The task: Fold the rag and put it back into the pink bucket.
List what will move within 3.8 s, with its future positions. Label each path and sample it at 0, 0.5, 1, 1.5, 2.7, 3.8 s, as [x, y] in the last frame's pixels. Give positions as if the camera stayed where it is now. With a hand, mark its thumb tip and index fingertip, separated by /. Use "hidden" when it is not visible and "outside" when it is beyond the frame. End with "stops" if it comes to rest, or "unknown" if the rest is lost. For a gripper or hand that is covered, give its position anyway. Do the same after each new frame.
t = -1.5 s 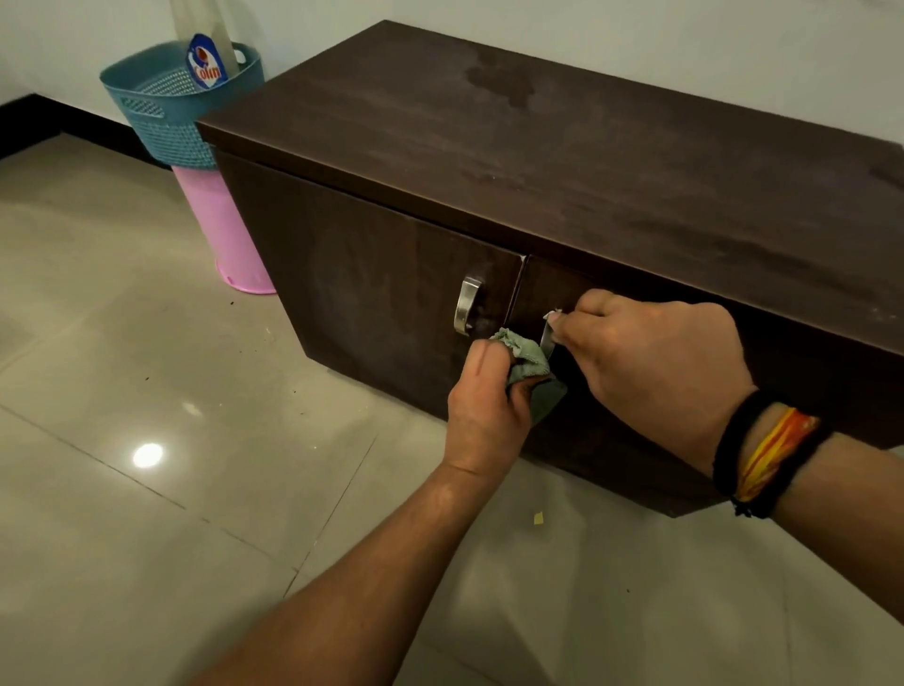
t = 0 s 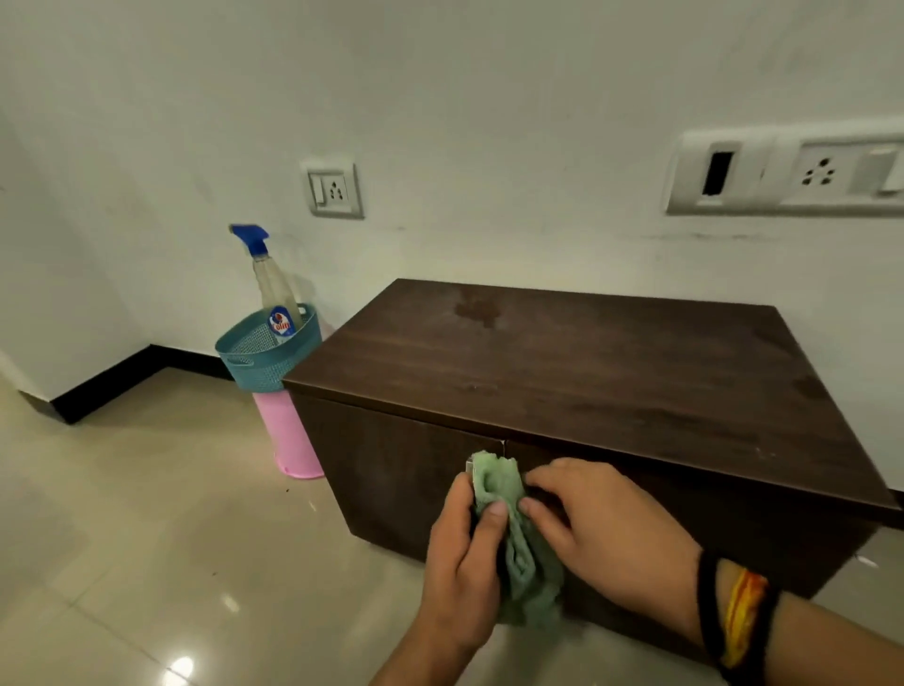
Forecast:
green cloth rag: [514, 537] [701, 370] [622, 357] [466, 209] [404, 154] [227, 242]
left hand: [500, 500]/[515, 487] [527, 273]/[562, 280] [536, 232]/[530, 259] outside/[459, 25] [355, 102]/[353, 89] [202, 217]/[206, 207]
right hand: [512, 492]/[509, 484] [694, 298]/[663, 274] [679, 279]/[656, 298] [608, 65]/[535, 147] [462, 123]/[472, 115] [268, 245]/[263, 231]

